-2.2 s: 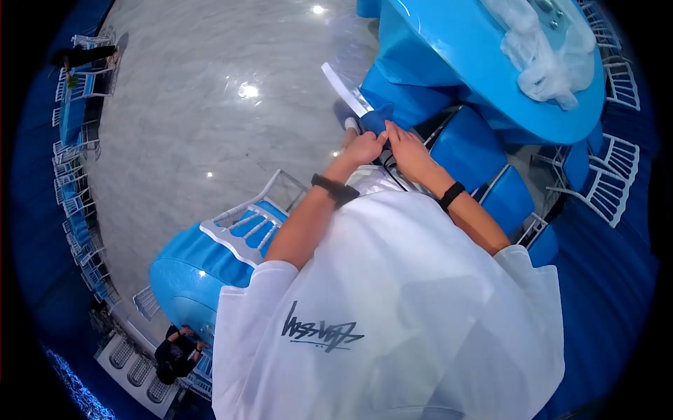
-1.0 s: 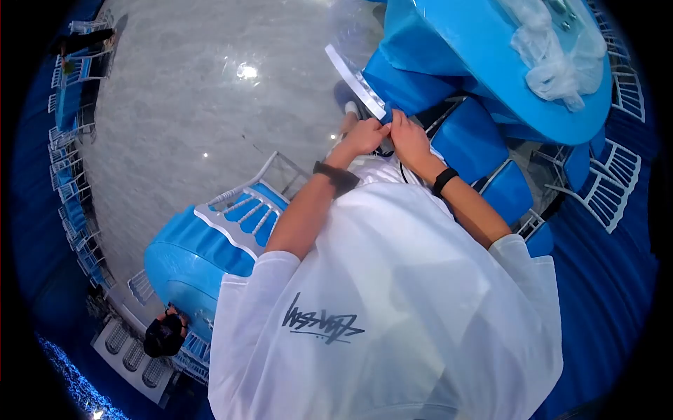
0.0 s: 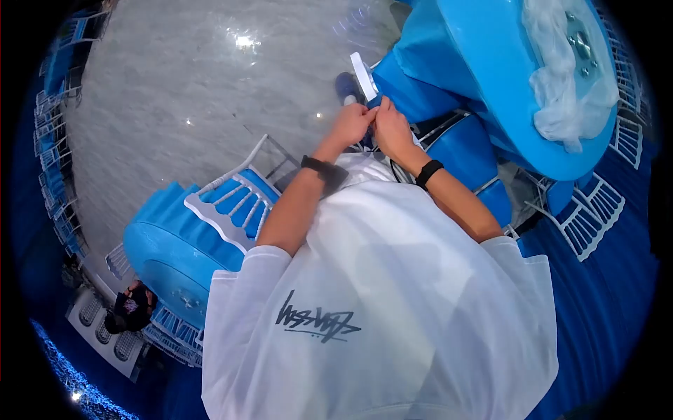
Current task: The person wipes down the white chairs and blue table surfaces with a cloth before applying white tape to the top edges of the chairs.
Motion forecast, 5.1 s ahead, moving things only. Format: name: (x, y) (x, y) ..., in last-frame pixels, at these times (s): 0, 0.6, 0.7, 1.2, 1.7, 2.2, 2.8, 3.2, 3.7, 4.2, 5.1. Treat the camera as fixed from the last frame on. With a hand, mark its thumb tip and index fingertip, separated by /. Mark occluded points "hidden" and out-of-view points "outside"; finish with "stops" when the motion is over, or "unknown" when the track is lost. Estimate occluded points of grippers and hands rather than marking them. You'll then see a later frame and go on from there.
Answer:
dark blue cloth: (374, 104) (363, 80) (361, 75) (352, 54) (350, 51) (355, 66) (398, 142) (426, 185) (390, 164) (346, 145) (306, 174)
left hand: (378, 108)/(369, 121) (365, 86)/(354, 101) (363, 80)/(354, 97) (354, 57)/(350, 74) (352, 49)/(349, 65) (356, 60)/(353, 77) (403, 153)/(387, 158) (411, 191)/(402, 188) (346, 168)/(344, 168) (338, 163)/(322, 132) (294, 193)/(286, 182)
right hand: (375, 121)/(383, 103) (362, 97)/(372, 79) (360, 92)/(370, 79) (351, 68)/(361, 59) (347, 57)/(359, 59) (349, 75)/(361, 58) (403, 164)/(409, 135) (436, 198)/(443, 178) (407, 169)/(414, 153) (357, 156)/(363, 150) (323, 173)/(324, 154)

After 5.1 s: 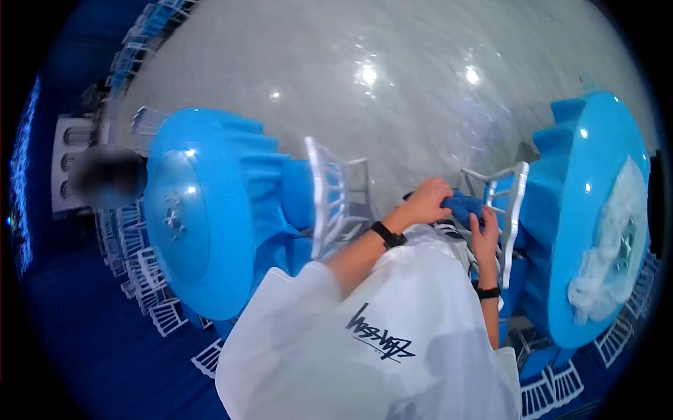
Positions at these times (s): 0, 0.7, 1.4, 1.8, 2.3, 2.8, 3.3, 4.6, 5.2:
dark blue cloth: (464, 208) (452, 194) (487, 181) (486, 186) (425, 208) (452, 169) (533, 207) (420, 291) (398, 285)
left hand: (447, 213)/(447, 201) (466, 187)/(464, 186) (494, 191)/(489, 187) (488, 193)/(485, 190) (420, 202)/(417, 201) (437, 175)/(435, 173) (534, 214)/(542, 207) (421, 293)/(428, 295) (447, 264)/(454, 258)
right hand: (474, 216)/(481, 205) (513, 209)/(515, 204) (516, 211)/(512, 217) (516, 211)/(512, 218) (516, 215)/(517, 215) (514, 215)/(515, 213) (511, 230)/(512, 229) (422, 284)/(423, 293) (353, 295)/(351, 299)

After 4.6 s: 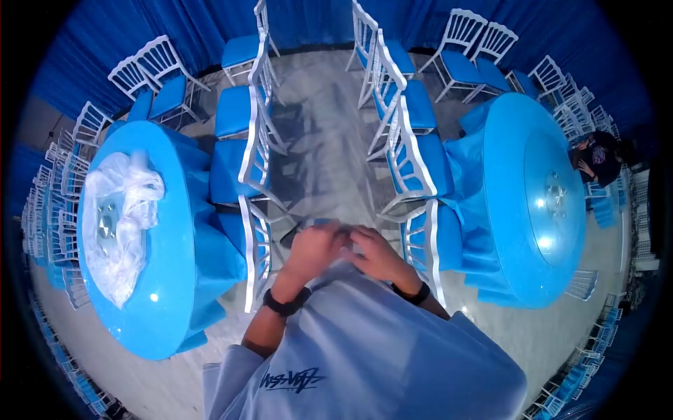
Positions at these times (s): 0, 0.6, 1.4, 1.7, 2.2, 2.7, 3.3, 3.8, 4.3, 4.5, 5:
dark blue cloth: (345, 239) (353, 205) (319, 118) (241, 106) (265, 126) (262, 115) (263, 94) stops
left hand: (343, 237)/(336, 234) (307, 224)/(301, 229) (282, 117)/(277, 127) (229, 108)/(216, 99) (262, 126)/(250, 123) (262, 104)/(249, 105) (262, 88)/(252, 95) (261, 90)/(251, 96) (258, 96)/(247, 95) (259, 92)/(247, 93) (255, 90)/(249, 96)
right hand: (346, 249)/(342, 239) (397, 198)/(398, 193) (371, 118)/(375, 121) (288, 111)/(284, 97) (327, 153)/(328, 143) (342, 122)/(344, 112) (388, 58)/(395, 72) (389, 56)/(394, 70) (392, 59)/(395, 71) (395, 64)/(398, 72) (389, 54)/(392, 47)

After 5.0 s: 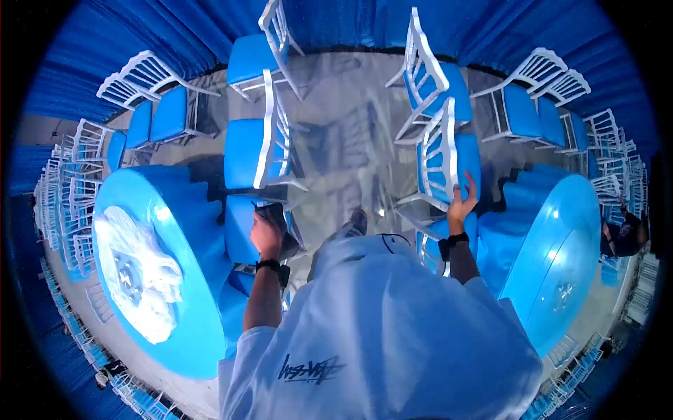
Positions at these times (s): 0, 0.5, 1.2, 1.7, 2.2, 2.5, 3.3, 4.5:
dark blue cloth: (277, 223) (287, 215) (349, 153) (335, 150) (360, 144) (382, 147) (396, 150) (402, 148)
left hand: (267, 212)/(260, 215) (294, 217)/(288, 223) (335, 169)/(343, 149) (325, 151)/(322, 132) (363, 151)/(361, 125) (378, 153)/(372, 140) (387, 149)/(384, 137) (380, 153)/(376, 137)
right hand: (458, 186)/(466, 173) (357, 198)/(352, 182) (341, 166)/(345, 150) (344, 160)/(329, 141) (369, 150)/(352, 125) (390, 159)/(390, 133) (392, 161)/(392, 148) (404, 159)/(409, 150)

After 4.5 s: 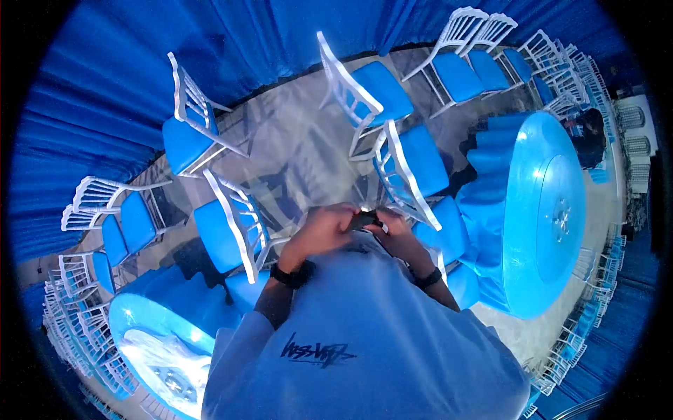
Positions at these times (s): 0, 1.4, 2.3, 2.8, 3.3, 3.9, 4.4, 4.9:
dark blue cloth: (364, 220) (402, 169) (395, 160) (391, 155) (391, 165) (388, 156) (386, 146) (387, 150)
left hand: (347, 236)/(338, 227) (393, 175)/(400, 158) (414, 173)/(421, 165) (406, 179)/(418, 161) (239, 216)/(216, 197) (237, 211)/(224, 211) (236, 209)/(226, 215) (236, 212)/(224, 219)
right hand: (369, 228)/(370, 214) (401, 182)/(413, 159) (399, 186)/(402, 184) (401, 180)/(405, 169) (403, 176)/(406, 154) (391, 158)/(403, 154) (389, 147)/(399, 147) (387, 147)/(401, 148)

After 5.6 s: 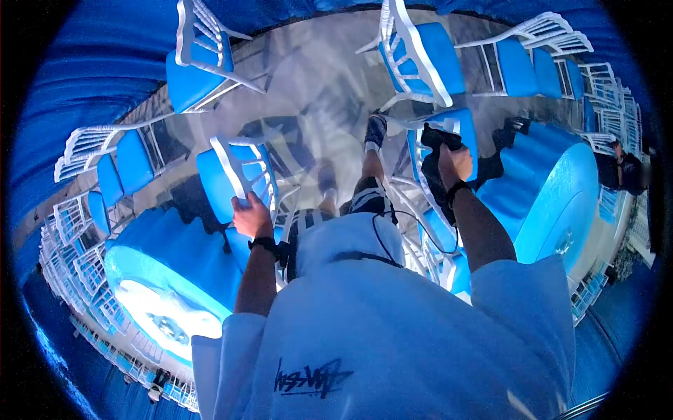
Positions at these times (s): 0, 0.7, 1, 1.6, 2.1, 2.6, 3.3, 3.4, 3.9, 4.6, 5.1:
right hand: (440, 144)/(459, 151) (440, 146)/(458, 151) (440, 146)/(459, 151) (441, 146)/(459, 151) (440, 147)/(458, 152) (442, 143)/(460, 149) (441, 144)/(460, 150) (441, 143)/(460, 150) (445, 142)/(457, 152) (440, 144)/(452, 145) (443, 144)/(456, 137)

